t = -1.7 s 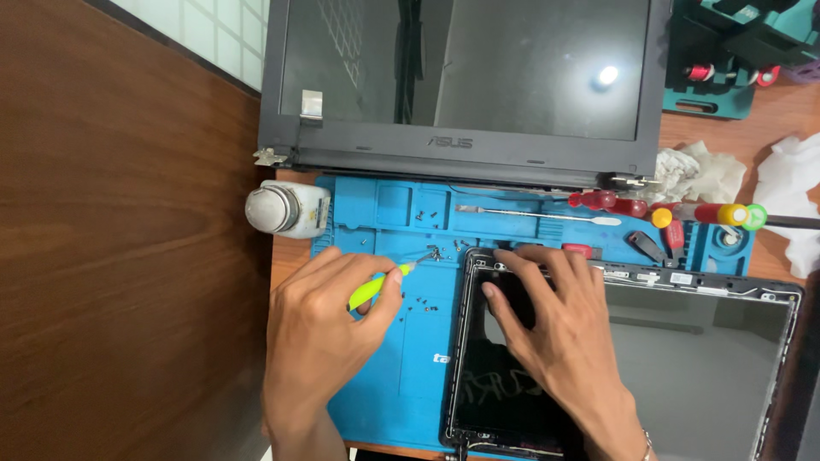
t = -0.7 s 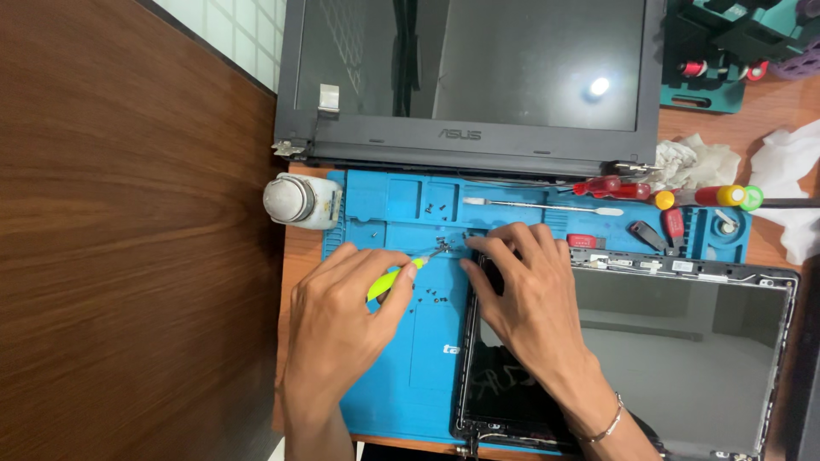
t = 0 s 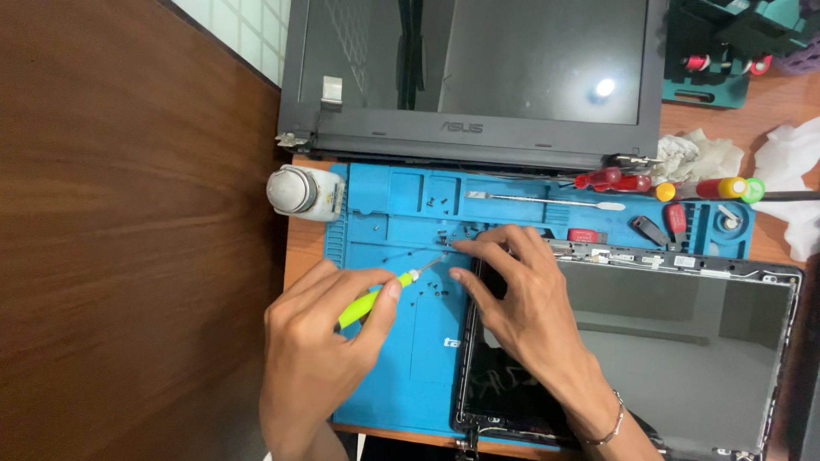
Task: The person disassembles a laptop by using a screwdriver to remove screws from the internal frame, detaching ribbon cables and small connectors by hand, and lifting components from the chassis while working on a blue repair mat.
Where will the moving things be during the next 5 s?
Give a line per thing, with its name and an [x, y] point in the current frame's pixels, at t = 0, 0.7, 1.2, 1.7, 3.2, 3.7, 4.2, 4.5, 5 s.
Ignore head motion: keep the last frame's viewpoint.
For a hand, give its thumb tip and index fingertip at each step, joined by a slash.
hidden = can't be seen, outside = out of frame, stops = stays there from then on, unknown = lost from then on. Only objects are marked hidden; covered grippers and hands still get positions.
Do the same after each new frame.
lime green screwdriver: [378, 297] [377, 352] [434, 421] hidden hidden hidden hidden hidden outside
tiny screw: [443, 257] [449, 301] [472, 359] hidden hidden hidden hidden hidden hidden
left hand: [391, 285]/[385, 277] [392, 336]/[386, 328] [438, 414]/[428, 404] outside outside outside outside outside outside/[437, 459]
right hand: [455, 277]/[458, 245] [453, 305]/[454, 290] [472, 358]/[467, 334] [492, 429]/[484, 397] [492, 435]/[484, 409] stops

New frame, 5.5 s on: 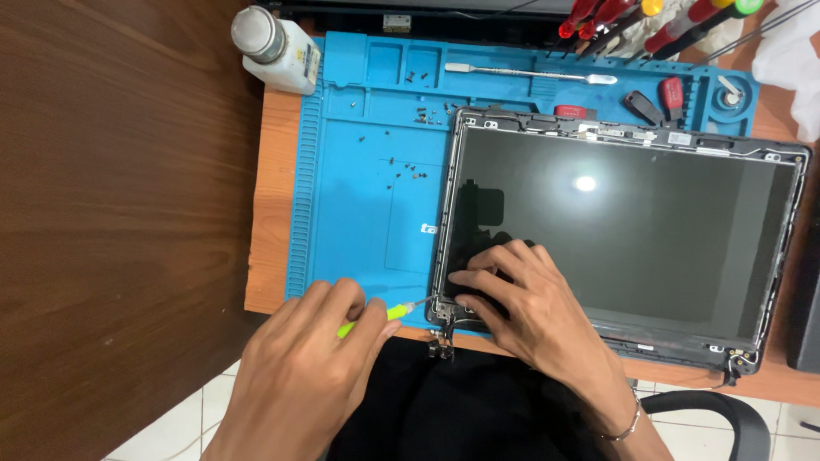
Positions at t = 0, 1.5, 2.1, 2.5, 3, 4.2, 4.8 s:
lime green screwdriver: [382, 318] [372, 238] [370, 242] [335, 221] stops
laptop screen assembly without bezel: [618, 239] [618, 239] [618, 239] [618, 239] [615, 261] [611, 244] [630, 242]
left hand: [388, 330]/[373, 317] [368, 250]/[368, 231] [357, 257]/[360, 240] [336, 232]/[323, 228] [426, 246]/[414, 229] [477, 249]/[453, 206] [753, 254]/[714, 265]
right hand: [462, 305]/[456, 279] [604, 259]/[625, 216] [438, 238]/[421, 197] [530, 232]/[541, 177] [742, 270]/[815, 238] [804, 288]/outside outside

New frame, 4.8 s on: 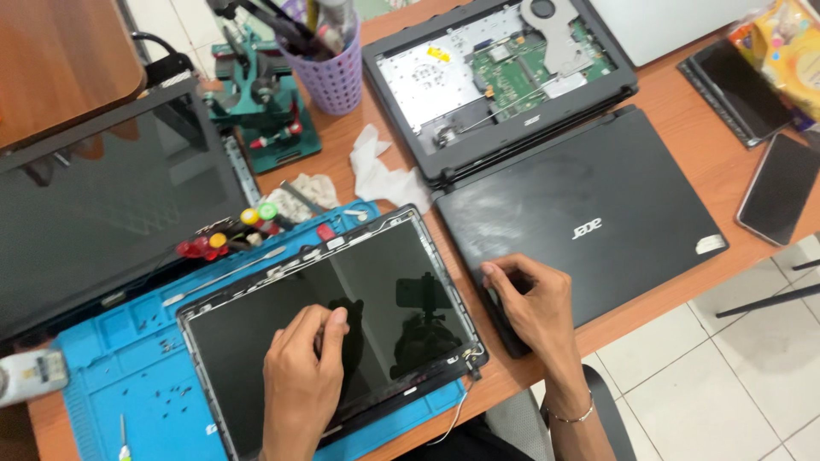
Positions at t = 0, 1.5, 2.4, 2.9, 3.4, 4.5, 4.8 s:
long metal hinge bracket: [497, 113] [498, 132] [497, 210] [470, 261] [452, 295] [460, 293] [461, 300]
left hand: [342, 312]/[336, 328] [455, 115]/[441, 97] [402, 193]/[401, 188] [396, 319]/[399, 313] [436, 419]/[435, 416] [484, 382]/[482, 379] [485, 387]/[473, 379]
right hand: [486, 265]/[486, 265] [589, 68]/[596, 56] [591, 146]/[598, 119] [522, 214]/[541, 175] [462, 266]/[470, 224] [430, 250]/[423, 223] [431, 252]/[424, 226]

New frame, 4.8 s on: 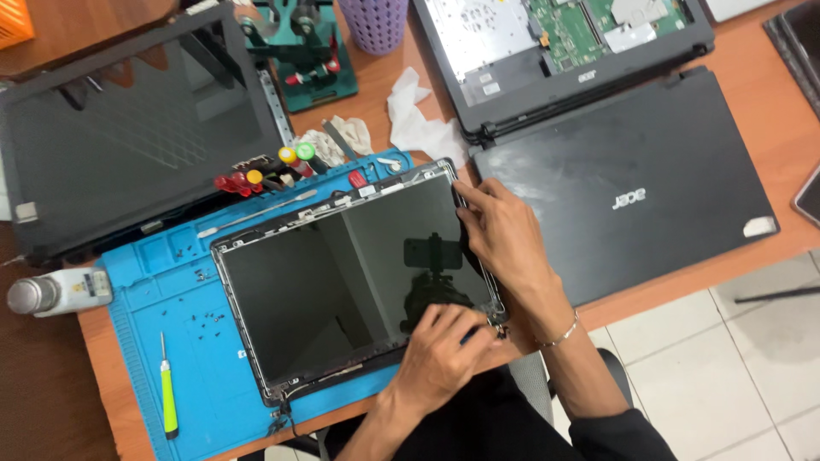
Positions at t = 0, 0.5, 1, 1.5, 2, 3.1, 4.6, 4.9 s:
lime green screwdriver: [167, 383] [167, 383] [167, 383] [167, 383] [167, 383] [198, 370] [148, 392] [148, 392]
long metal hinge bracket: [480, 262] [483, 265] [484, 266] [479, 265] [466, 261] [470, 249] [455, 252] [447, 253]
left hand: [497, 343]/[487, 335] [496, 351]/[493, 331] [503, 353]/[498, 343] [455, 344]/[453, 328] [217, 383]/[211, 368] [199, 383]/[193, 377] [219, 363]/[182, 329] [220, 366]/[182, 333]
right hand: [461, 212]/[456, 185] [461, 225]/[454, 196] [464, 228]/[458, 202] [465, 227]/[457, 206] [457, 230]/[447, 203] [465, 221]/[457, 199] [447, 230]/[442, 206] [295, 308]/[279, 269]

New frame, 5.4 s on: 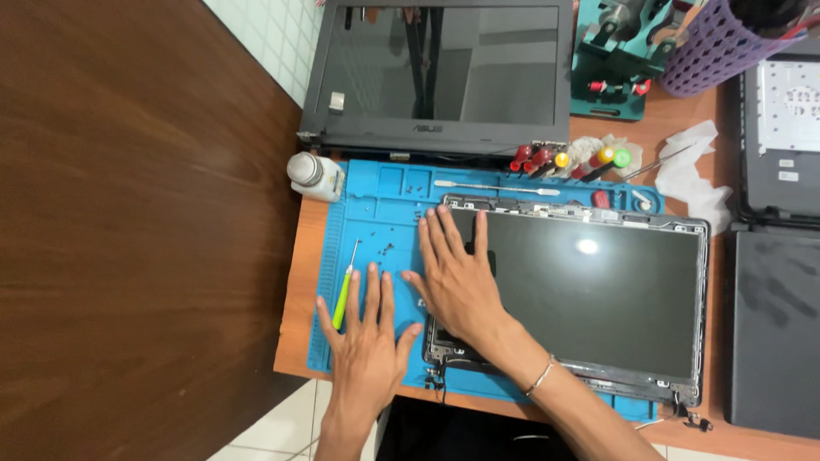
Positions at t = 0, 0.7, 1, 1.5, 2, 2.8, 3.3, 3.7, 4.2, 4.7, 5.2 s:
laptop screen assembly without bezel: [566, 296] [566, 296] [566, 296] [566, 296] [550, 306] [544, 298] [531, 294] [536, 294] [537, 275] stops
long metal hinge bracket: [700, 323] [700, 323] [700, 323] [700, 323] [696, 336] [694, 330] [678, 327] [673, 320] [666, 307] [659, 294] [659, 294]
left hand: [418, 322]/[385, 273] [413, 294]/[384, 247] [421, 310]/[392, 264] [425, 304]/[409, 270] [443, 293]/[424, 270] [420, 287]/[415, 264] [410, 277]/[408, 257] [412, 281]/[407, 260] [360, 303]/[344, 297] [352, 301]/[343, 301] [342, 298]/[335, 297]
right hand: [407, 272]/[426, 220] [414, 272]/[415, 228] [417, 272]/[418, 228] [524, 278]/[521, 257] [662, 318]/[711, 280] [687, 321]/[725, 271] [675, 319]/[712, 275] [666, 314]/[695, 279] [609, 286]/[629, 249] [443, 269]/[441, 243] [375, 256]/[366, 245]

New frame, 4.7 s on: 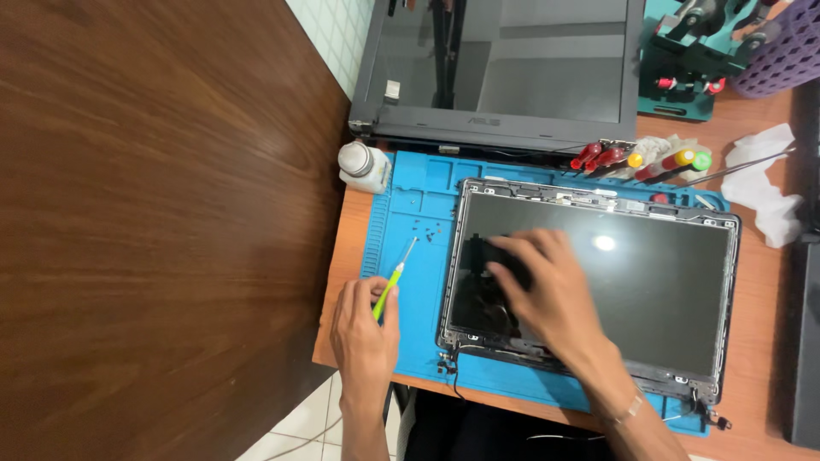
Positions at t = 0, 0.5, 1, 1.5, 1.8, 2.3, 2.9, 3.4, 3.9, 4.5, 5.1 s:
lime green screwdriver: [392, 282] [384, 280] [374, 263] [382, 261] [377, 266] [380, 264] [404, 284] [442, 290] [518, 302] [651, 305] [756, 235]
tiny screw: hidden hidden hidden hidden hidden hidden [450, 255] [497, 266] [586, 290] [704, 306] hidden
left hand: [393, 289]/[384, 288] [384, 285]/[376, 284] [370, 268]/[364, 265] [377, 266]/[371, 263] [372, 273]/[368, 270] [374, 268]/[371, 266] [398, 287]/[393, 284] [437, 293]/[434, 290] [518, 302]/[511, 299] [655, 308]/[649, 295] [779, 249]/[789, 240]
right hand: [494, 267]/[496, 239] [420, 246]/[411, 234] [426, 245]/[424, 216] [425, 242]/[420, 218] [427, 239]/[423, 225] [454, 247]/[456, 225] [453, 264]/[451, 250] [497, 271]/[501, 266] [587, 293]/[590, 284] [691, 313]/[698, 302] [768, 261]/[784, 236]

